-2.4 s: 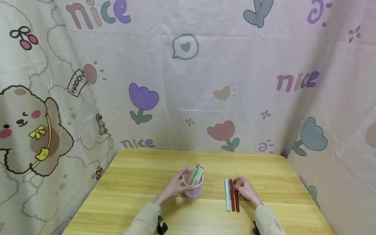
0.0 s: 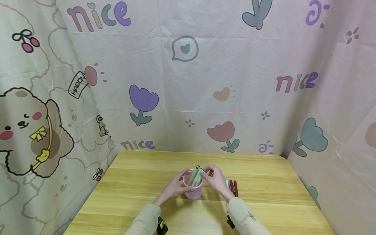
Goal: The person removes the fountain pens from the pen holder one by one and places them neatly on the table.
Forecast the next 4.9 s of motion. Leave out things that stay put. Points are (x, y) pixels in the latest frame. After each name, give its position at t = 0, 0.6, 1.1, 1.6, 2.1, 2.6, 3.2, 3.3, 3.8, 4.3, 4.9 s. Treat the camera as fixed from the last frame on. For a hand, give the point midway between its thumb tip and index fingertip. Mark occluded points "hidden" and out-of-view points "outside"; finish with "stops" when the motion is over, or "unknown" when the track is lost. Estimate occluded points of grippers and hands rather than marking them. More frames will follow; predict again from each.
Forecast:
pale green fountain pen: (198, 178) (198, 179) (201, 177) (206, 171) (221, 168) (230, 171) (245, 180) (246, 181) (248, 181) (248, 184) (248, 189)
right hand: (198, 174) (200, 177) (205, 172) (215, 164) (226, 159) (235, 160) (241, 163) (242, 163) (247, 166) (247, 173) (245, 179)

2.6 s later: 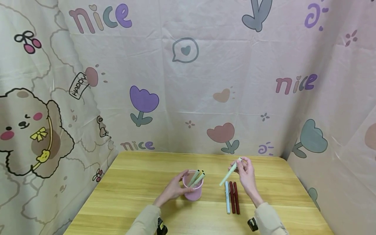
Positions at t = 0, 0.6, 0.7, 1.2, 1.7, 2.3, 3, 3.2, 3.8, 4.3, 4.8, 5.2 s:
pale green fountain pen: (230, 172) (245, 181) (246, 182) (248, 182) (248, 186) (248, 190) (245, 196) (244, 197) (243, 198) stops
right hand: (235, 161) (241, 164) (242, 164) (246, 167) (247, 174) (244, 180) (241, 184) (240, 185) (237, 187) stops

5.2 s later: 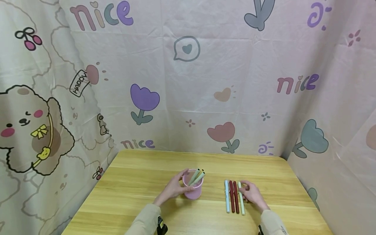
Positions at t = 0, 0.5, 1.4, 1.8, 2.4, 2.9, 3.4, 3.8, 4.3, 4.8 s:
right hand: (238, 188) (237, 188) (237, 187) (239, 185) (229, 180) (213, 179) (202, 178) (199, 177) (199, 178) (202, 176)

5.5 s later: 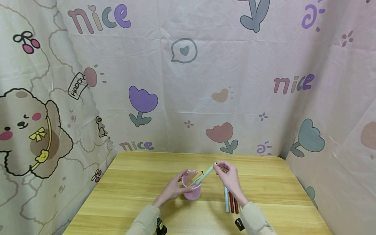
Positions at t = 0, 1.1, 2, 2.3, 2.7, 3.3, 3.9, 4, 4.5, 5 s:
pale green fountain pen: (204, 174) (231, 173) (245, 185) (249, 189) (250, 194) (250, 196) (252, 198) (251, 199) (248, 198) (247, 199)
right hand: (211, 167) (236, 162) (239, 169) (243, 172) (245, 175) (245, 178) (244, 180) (244, 181) (244, 186) (242, 186)

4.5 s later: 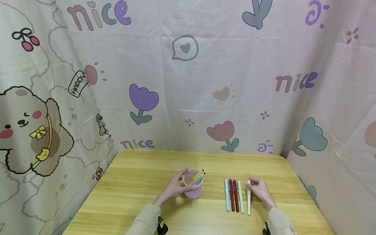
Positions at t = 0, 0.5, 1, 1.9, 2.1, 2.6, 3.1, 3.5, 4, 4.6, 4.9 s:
right hand: (245, 184) (243, 185) (243, 186) (243, 188) (243, 187) (242, 187) (242, 187) (242, 187) (243, 186) (243, 182) (239, 179)

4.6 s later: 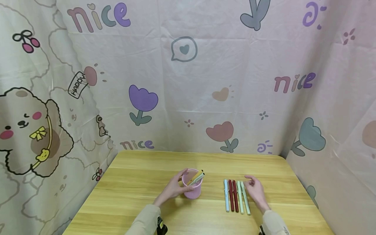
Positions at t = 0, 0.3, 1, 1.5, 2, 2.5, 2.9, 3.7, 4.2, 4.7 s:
right hand: (243, 182) (238, 180) (217, 180) (206, 178) (201, 176) (199, 177) (197, 177) (197, 180) (199, 179) (201, 177)

